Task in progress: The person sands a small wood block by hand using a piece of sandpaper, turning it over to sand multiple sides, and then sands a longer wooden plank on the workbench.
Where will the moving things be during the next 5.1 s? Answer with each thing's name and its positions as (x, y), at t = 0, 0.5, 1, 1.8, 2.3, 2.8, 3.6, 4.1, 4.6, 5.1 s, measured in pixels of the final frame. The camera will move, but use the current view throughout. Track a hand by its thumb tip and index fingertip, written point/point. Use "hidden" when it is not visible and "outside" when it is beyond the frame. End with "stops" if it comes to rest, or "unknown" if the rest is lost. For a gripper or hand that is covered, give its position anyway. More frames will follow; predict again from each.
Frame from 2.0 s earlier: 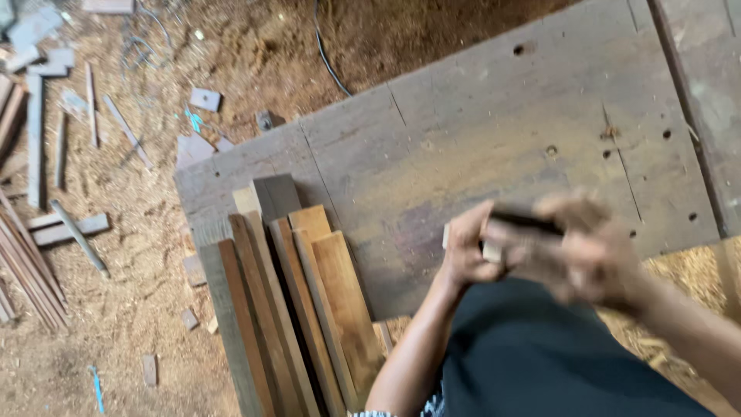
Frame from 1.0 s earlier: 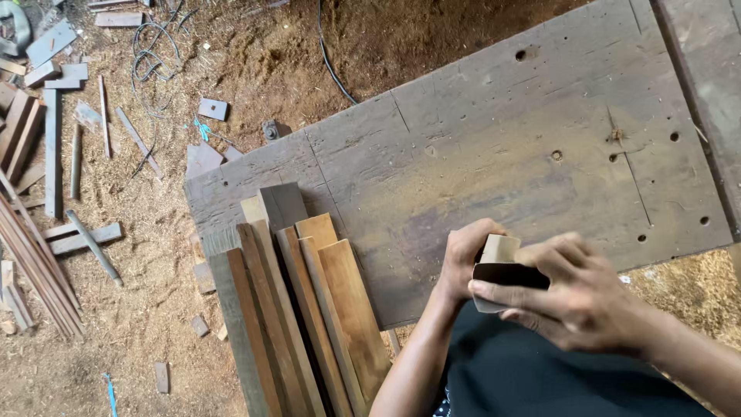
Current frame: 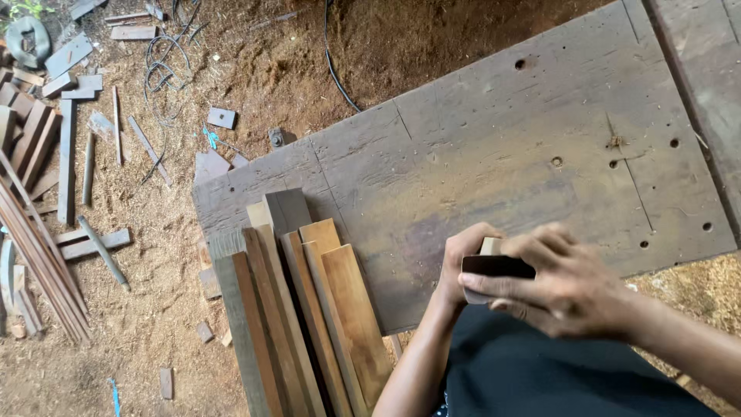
pale narrow wooden plank: (489, 250) (487, 258) (499, 267) (493, 254) (504, 243) (505, 242) (503, 244) (497, 243) (492, 241) (487, 236)
dark piece of sandpaper: (496, 272) (564, 141) (527, 221) (514, 252) (510, 267) (509, 269) (492, 303) (484, 254) (485, 222) (480, 247)
left hand: (511, 251)/(505, 238) (500, 261)/(497, 237) (510, 272)/(514, 239) (511, 270)/(506, 238) (519, 249)/(512, 233) (519, 252)/(511, 235) (517, 243)/(507, 219) (519, 260)/(512, 226) (514, 238)/(506, 229) (501, 241)/(500, 222)
right hand: (494, 308)/(465, 286) (555, 164)/(540, 141) (521, 250)/(497, 230) (513, 283)/(495, 270) (513, 304)/(490, 279) (504, 303)/(483, 279) (519, 298)/(472, 293) (505, 271)/(477, 251) (513, 240)/(484, 225) (510, 261)/(481, 242)

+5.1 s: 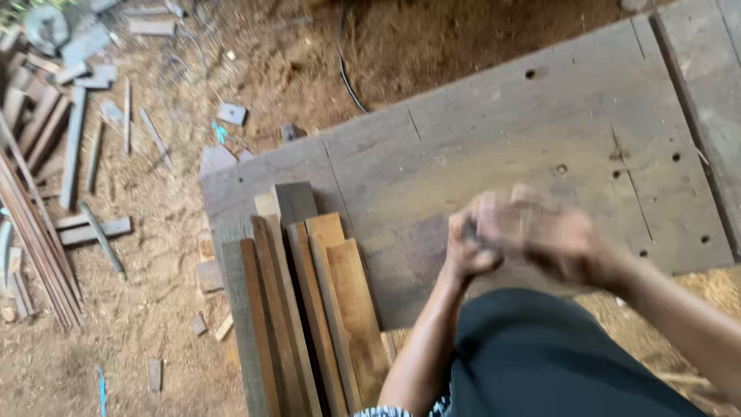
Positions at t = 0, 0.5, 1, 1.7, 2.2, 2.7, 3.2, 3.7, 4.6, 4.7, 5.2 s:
pale narrow wooden plank: (492, 232) (488, 226) (492, 258) (485, 238) (465, 240) (456, 237) (460, 241) (480, 238) (492, 237) (491, 237) (500, 234)
dark piece of sandpaper: (486, 237) (483, 271) (493, 244) (493, 208) (480, 215) (464, 221) (484, 218) (496, 228) (494, 233) (489, 235) (473, 238)
left hand: (505, 238)/(505, 218) (496, 228)/(497, 218) (511, 261)/(507, 226) (508, 235)/(496, 214) (494, 249)/(458, 235) (460, 263)/(444, 235) (449, 274)/(440, 248) (419, 280)/(421, 237) (427, 258)/(431, 245) (427, 258)/(432, 243) (449, 254)/(453, 238)
right hand: (515, 253)/(489, 232) (501, 282)/(472, 267) (519, 264)/(493, 240) (514, 223)/(489, 203) (493, 222)/(473, 209) (475, 233)/(454, 218) (480, 253)/(469, 217) (500, 246)/(475, 232) (495, 249)/(476, 227) (495, 251)/(472, 230) (487, 254)/(459, 232)

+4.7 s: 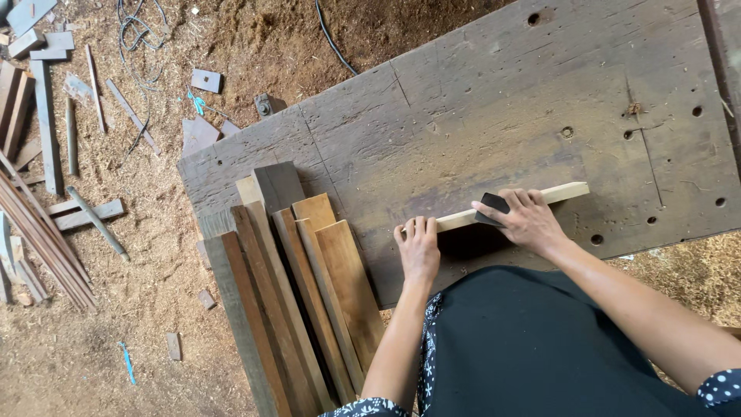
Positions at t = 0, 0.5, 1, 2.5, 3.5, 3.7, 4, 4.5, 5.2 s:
pale narrow wooden plank: (494, 211) (504, 207) (505, 205) (501, 231) (496, 247) (487, 247) (495, 255) (485, 257) (489, 238)
dark piece of sandpaper: (492, 208) (475, 213) (492, 205) (479, 293) (511, 222) (519, 244) (523, 250) (491, 252) (503, 304)
left hand: (428, 238)/(432, 221) (450, 230)/(454, 214) (462, 227)/(464, 211) (536, 236)/(535, 203) (532, 250)/(518, 222) (523, 244)/(518, 224) (528, 257)/(519, 236) (512, 237)/(502, 220) (516, 228)/(512, 221)
right hand: (499, 224)/(474, 205) (490, 228)/(460, 208) (515, 215)/(475, 203) (493, 302)/(458, 269) (512, 266)/(482, 236) (511, 274)/(481, 252) (512, 291)/(483, 262) (495, 272)/(460, 242) (526, 284)/(466, 287)

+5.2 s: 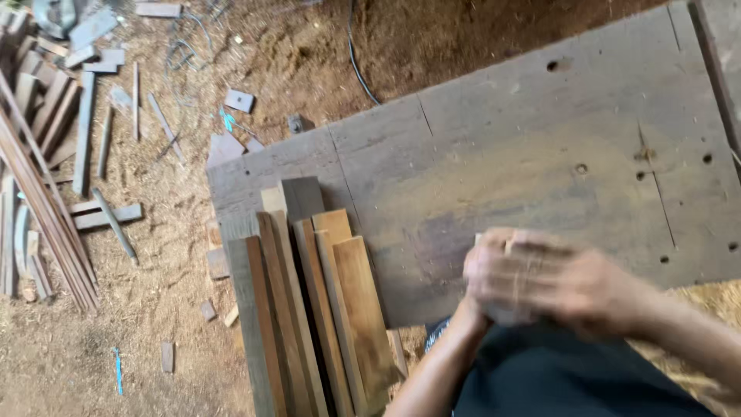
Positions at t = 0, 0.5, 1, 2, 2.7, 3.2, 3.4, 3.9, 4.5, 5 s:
pale narrow wooden plank: (496, 250) (497, 246) (510, 244) (515, 254) (507, 233) (510, 253) (504, 250) (508, 250) (510, 238) (520, 235)
dark piece of sandpaper: (509, 301) (528, 280) (517, 294) (516, 313) (518, 280) (526, 233) (518, 230) (521, 299) (522, 252) (532, 259)
left hand: (522, 242)/(518, 236) (540, 233)/(537, 224) (523, 233)/(530, 227) (527, 246)/(523, 232) (527, 259)/(517, 232) (529, 243)/(519, 227) (517, 259)/(510, 232) (534, 257)/(532, 248) (532, 222)/(523, 210) (534, 228)/(523, 214)
right hand: (531, 285)/(477, 283) (542, 263)/(494, 269) (542, 281)/(490, 288) (528, 309)/(480, 303) (523, 272)/(479, 273) (525, 253)/(494, 233) (520, 246)/(484, 229) (541, 297)/(496, 286) (512, 270)/(482, 249) (525, 292)/(495, 273)

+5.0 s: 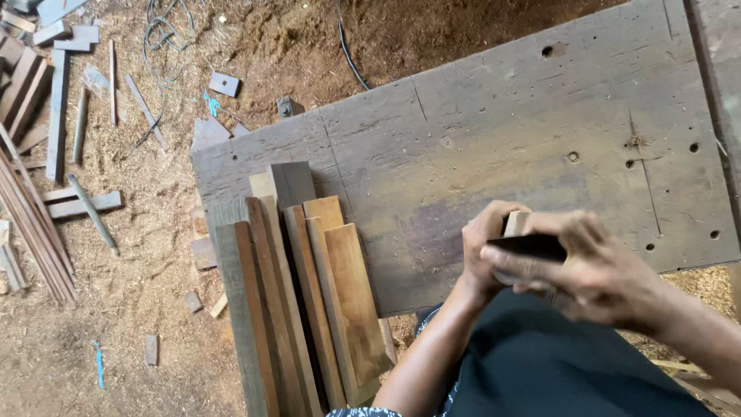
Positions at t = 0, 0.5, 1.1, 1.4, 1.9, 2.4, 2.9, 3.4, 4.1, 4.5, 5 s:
pale narrow wooden plank: (514, 228) (513, 232) (509, 245) (511, 253) (513, 243) (508, 218) (510, 242) (506, 245) (506, 241) (506, 252) (512, 262)
dark piece of sandpaper: (527, 251) (525, 263) (531, 210) (533, 216) (533, 206) (520, 237) (533, 212) (529, 213) (517, 271) (534, 222) (551, 234)
left hand: (529, 220)/(517, 207) (518, 222)/(520, 205) (530, 255)/(517, 231) (529, 248)/(517, 233) (532, 242)/(518, 225) (530, 230)/(517, 213) (534, 239)/(519, 211) (534, 254)/(523, 234) (544, 258)/(529, 233) (529, 263)/(520, 230) (538, 281)/(533, 230)
right hand: (519, 284)/(490, 265) (516, 298)/(492, 274) (522, 243)/(500, 210) (516, 269)/(502, 218) (523, 240)/(502, 209) (508, 277)/(484, 253) (519, 249)/(505, 223) (523, 246)/(505, 223) (518, 313)/(495, 285) (522, 269)/(511, 237) (538, 273)/(522, 241)

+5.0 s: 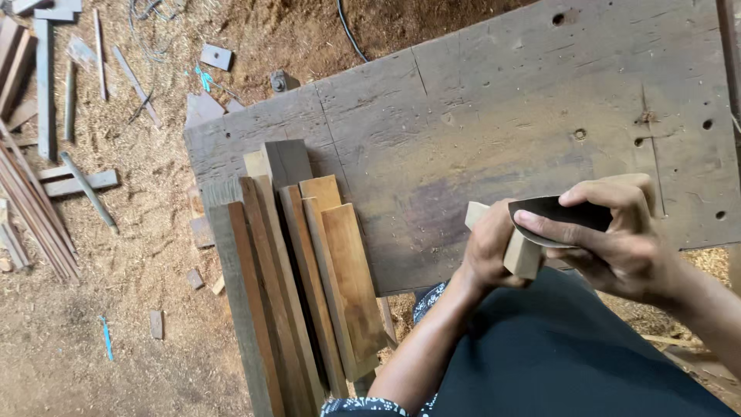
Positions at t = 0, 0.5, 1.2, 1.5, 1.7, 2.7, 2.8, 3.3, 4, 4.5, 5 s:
pale narrow wooden plank: (515, 247) (510, 236) (501, 220) (505, 223) (500, 229) (509, 209) (513, 202) (507, 207) (498, 215) (506, 225) hidden
dark piece of sandpaper: (558, 219) (545, 208) (526, 250) (533, 248) (546, 227) (519, 246) (536, 237) (497, 259) (528, 194) (526, 200) (513, 223)
left hand: (541, 266)/(539, 214) (538, 250)/(528, 212) (530, 243)/(511, 204) (531, 241)/(514, 204) (525, 236)/(514, 204) (536, 218)/(519, 194) (533, 201)/(518, 182) (541, 215)/(537, 195) (519, 219)/(515, 190) (524, 232)/(523, 210) (542, 215)/(539, 196)
right hand: (543, 259)/(528, 226) (517, 247)/(513, 216) (516, 282)/(494, 263) (523, 283)/(503, 260) (526, 256)/(509, 235) (516, 286)/(487, 253) (524, 283)/(503, 248) (499, 271)/(466, 243) (529, 222)/(504, 196) (520, 217)/(496, 198) (511, 243)/(484, 217)

